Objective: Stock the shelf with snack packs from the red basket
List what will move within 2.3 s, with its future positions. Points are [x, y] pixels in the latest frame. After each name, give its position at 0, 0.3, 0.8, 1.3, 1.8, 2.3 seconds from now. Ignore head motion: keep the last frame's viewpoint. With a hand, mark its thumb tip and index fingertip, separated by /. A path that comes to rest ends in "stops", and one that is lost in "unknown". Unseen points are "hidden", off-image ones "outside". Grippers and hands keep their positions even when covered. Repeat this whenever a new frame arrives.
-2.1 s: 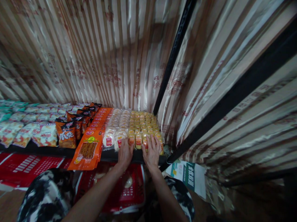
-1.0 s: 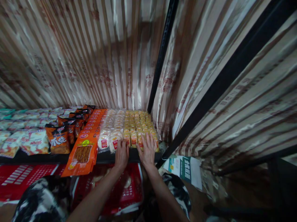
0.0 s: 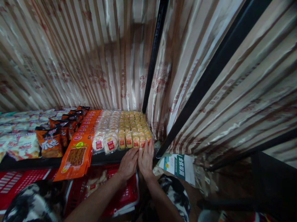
left hand: [138, 159]/[141, 152] [138, 160]/[142, 153] [142, 164]/[148, 153] [140, 163]/[145, 154] [140, 162]/[144, 153] [139, 163]/[143, 153]

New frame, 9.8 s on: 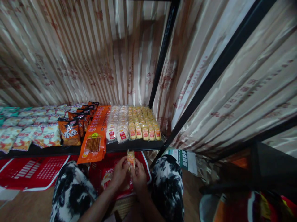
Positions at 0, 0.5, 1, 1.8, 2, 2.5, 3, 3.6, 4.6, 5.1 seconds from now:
small yellow snack pack with red label: [131, 159] [134, 154] [139, 144] [140, 137] [139, 137] [139, 136] stops
left hand: [131, 162]/[131, 157] [132, 157]/[133, 154] [136, 147]/[136, 142] [137, 142]/[136, 136] [136, 142]/[135, 136] [136, 141]/[136, 136] [137, 140]/[136, 134] [137, 142]/[138, 136] [139, 145]/[141, 141] [140, 145]/[142, 142]
right hand: [131, 165]/[132, 158] [136, 160]/[140, 153] [141, 149]/[141, 145] [142, 147]/[142, 139] [142, 147]/[142, 139] [142, 147]/[143, 138] [142, 147]/[143, 138] [141, 148]/[139, 140] [141, 148]/[140, 140] [144, 147]/[141, 141]

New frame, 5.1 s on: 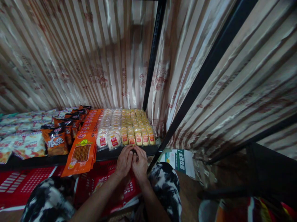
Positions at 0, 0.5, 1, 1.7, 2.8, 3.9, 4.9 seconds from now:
left hand: [132, 152]/[135, 149] [131, 149]/[134, 147] [131, 151]/[135, 148] [131, 152]/[134, 147] [127, 150]/[130, 148] [113, 153]/[116, 147] [121, 155]/[126, 148]
right hand: [136, 154]/[133, 147] [135, 153]/[133, 146] [134, 154]/[133, 148] [134, 155]/[132, 149] [132, 156]/[130, 149] [131, 159]/[129, 154] [133, 150]/[131, 145]

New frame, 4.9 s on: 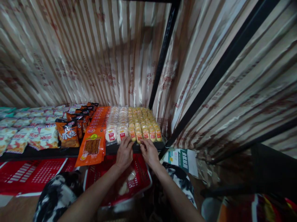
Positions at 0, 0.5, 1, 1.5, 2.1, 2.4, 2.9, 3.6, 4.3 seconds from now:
left hand: [130, 149]/[135, 143] [133, 149]/[138, 141] [134, 151]/[139, 142] [134, 151]/[139, 142] [134, 150]/[139, 139] [135, 151]/[140, 140] [138, 151]/[141, 141] stops

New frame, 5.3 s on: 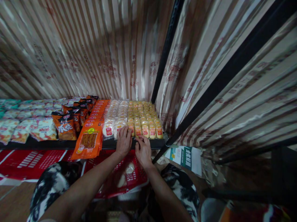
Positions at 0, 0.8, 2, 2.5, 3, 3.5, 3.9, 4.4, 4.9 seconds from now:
left hand: [130, 137]/[132, 129] [129, 138]/[132, 130] [135, 142]/[140, 135] [134, 142]/[140, 134] [135, 143]/[140, 134] [135, 143]/[140, 134] [135, 142]/[140, 134] [134, 143]/[141, 133] [129, 136]/[130, 127]
right hand: [138, 143]/[134, 139] [138, 144]/[134, 138] [143, 143]/[139, 137] [143, 143]/[140, 136] [142, 143]/[140, 136] [142, 143]/[140, 135] [141, 142]/[139, 134] [140, 143]/[137, 135] [139, 143]/[136, 134]

